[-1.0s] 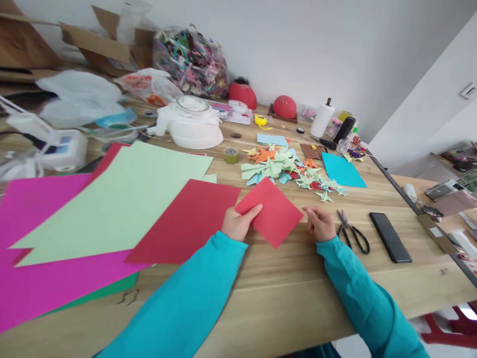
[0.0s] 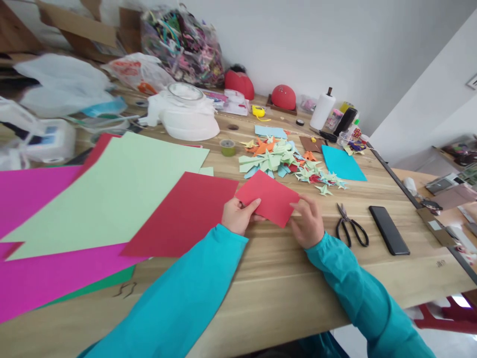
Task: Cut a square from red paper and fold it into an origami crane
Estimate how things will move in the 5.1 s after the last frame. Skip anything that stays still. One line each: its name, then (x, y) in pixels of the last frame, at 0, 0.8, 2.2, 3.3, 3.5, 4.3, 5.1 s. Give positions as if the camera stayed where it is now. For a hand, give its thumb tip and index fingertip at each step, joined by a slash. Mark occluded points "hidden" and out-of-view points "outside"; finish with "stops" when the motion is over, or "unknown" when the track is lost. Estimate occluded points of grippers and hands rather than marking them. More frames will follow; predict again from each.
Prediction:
small red paper square: (269, 198) (278, 204) (282, 207) (273, 204) (275, 202) (279, 201) (276, 205)
left hand: (265, 199)/(257, 195) (271, 206)/(266, 200) (273, 218)/(279, 219) (271, 213)/(285, 209) (265, 210)/(280, 206) (265, 210)/(268, 211) (275, 202)/(274, 199)
right hand: (294, 218)/(291, 206) (306, 207)/(307, 195) (294, 219)/(286, 220) (299, 213)/(295, 214) (309, 206)/(305, 208) (303, 209)/(298, 209) (297, 208)/(293, 210)

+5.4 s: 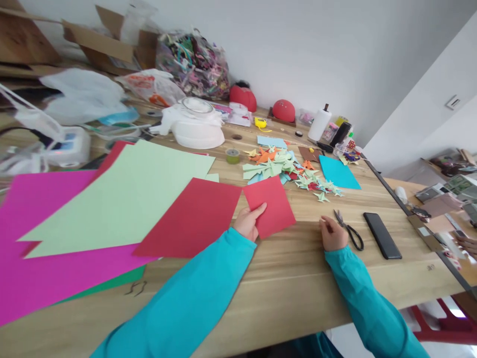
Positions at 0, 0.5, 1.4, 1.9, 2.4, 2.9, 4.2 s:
small red paper square: (269, 206) (266, 203) (261, 199) (261, 200) (262, 200) (262, 200) (264, 206)
black-handled scissors: (346, 229) (338, 226) (313, 218) (327, 213) (327, 213) (324, 216) (306, 228)
left hand: (269, 202)/(269, 200) (265, 200)/(263, 195) (257, 196)/(256, 188) (257, 197)/(255, 188) (258, 197)/(257, 188) (259, 196)/(255, 188) (262, 201)/(261, 192)
right hand: (323, 220)/(322, 216) (336, 228)/(341, 223) (314, 206)/(301, 214) (334, 205)/(322, 206) (333, 204)/(321, 206) (330, 206)/(317, 208) (311, 212)/(286, 216)

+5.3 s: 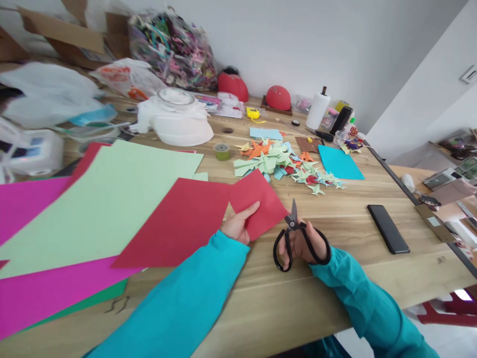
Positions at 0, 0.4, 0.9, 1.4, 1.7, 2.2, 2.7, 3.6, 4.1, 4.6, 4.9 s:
small red paper square: (257, 204) (257, 201) (257, 201) (253, 198) (252, 197) (250, 196) (256, 202) (255, 202) (260, 206) (259, 211) (260, 212)
left hand: (260, 201)/(255, 192) (264, 208)/(265, 198) (262, 206)/(261, 197) (265, 204)/(256, 190) (264, 203)/(256, 189) (261, 202)/(255, 191) (267, 208)/(258, 192) (265, 209)/(257, 191) (266, 212)/(260, 198) (264, 204)/(257, 192) (264, 205)/(256, 193)
right hand: (307, 222)/(277, 215) (308, 222)/(277, 217) (310, 222)/(278, 215) (309, 213)/(277, 217) (312, 210)/(279, 212) (313, 210)/(280, 212) (310, 211)/(279, 217) (312, 209)/(282, 210) (309, 210)/(280, 215) (307, 212)/(278, 221) (306, 212)/(278, 221)

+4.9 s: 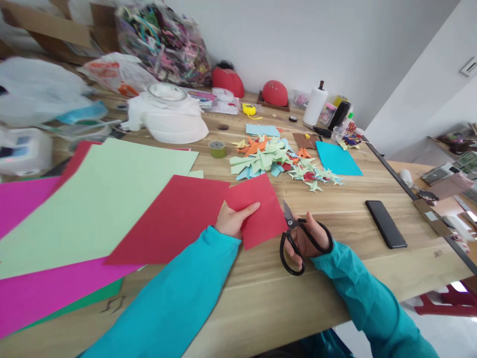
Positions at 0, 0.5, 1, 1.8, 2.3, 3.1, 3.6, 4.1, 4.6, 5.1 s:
small red paper square: (256, 210) (255, 208) (259, 213) (264, 216) (263, 219) (265, 223) (266, 230) (265, 224) (269, 231) (272, 235)
left hand: (261, 203)/(252, 191) (259, 200)/(251, 189) (265, 208)/(258, 199) (256, 202)/(259, 201) (262, 205)/(258, 199) (266, 208)/(261, 204) (266, 212)/(264, 206) (265, 208)/(263, 202) (269, 215)/(267, 210) (271, 217)/(268, 212)
right hand: (303, 209)/(275, 218) (310, 205)/(278, 211) (306, 207)/(276, 217) (313, 204)/(282, 219) (313, 206)/(281, 221) (312, 206)/(281, 218) (311, 207)/(281, 221) (316, 204)/(284, 212) stops

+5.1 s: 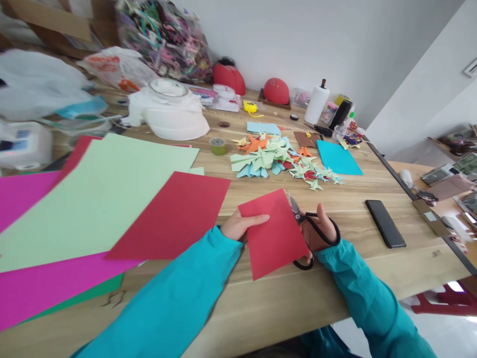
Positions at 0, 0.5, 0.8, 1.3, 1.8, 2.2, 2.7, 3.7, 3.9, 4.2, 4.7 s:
black-handled scissors: (305, 224) (307, 222) (306, 223) (306, 226) (305, 224) (304, 225) (304, 224) (312, 214) (311, 219) (308, 225) (308, 225)
left hand: (272, 215)/(269, 210) (269, 211)/(267, 207) (272, 217)/(271, 211) (269, 211)/(269, 210) (267, 211)/(269, 208) (266, 210)/(268, 207) (268, 209)/(267, 207) (263, 205)/(263, 202) stops
right hand: (314, 204)/(284, 211) (319, 202)/(286, 208) (315, 204)/(284, 211) (312, 205)/(283, 216) (316, 203)/(285, 222) (315, 203)/(287, 225) (313, 204)/(289, 211) (325, 197)/(290, 207) (322, 198)/(286, 206) (317, 202)/(283, 216) (318, 201)/(282, 212)

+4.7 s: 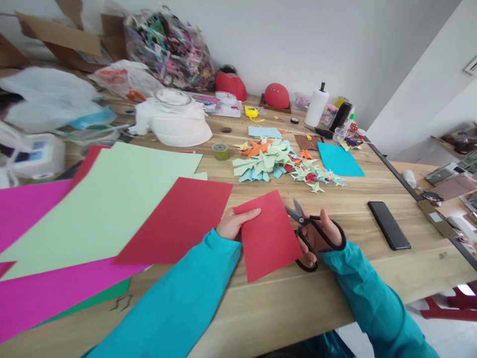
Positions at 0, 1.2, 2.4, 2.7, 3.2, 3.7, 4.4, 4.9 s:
small red paper square: (267, 235) (266, 242) (250, 211) (255, 220) (276, 245) (286, 246) (284, 248) (285, 251)
left hand: (263, 209)/(262, 205) (266, 214)/(265, 209) (241, 195)/(243, 192) (248, 199)/(248, 196) (272, 217)/(272, 216) (278, 220)/(279, 216) stops
right hand: (320, 203)/(283, 215) (316, 206)/(285, 219) (327, 208)/(285, 221) (322, 206)/(283, 223) (320, 203)/(287, 219) (322, 202)/(288, 210) (324, 201)/(289, 209) (325, 201)/(290, 206)

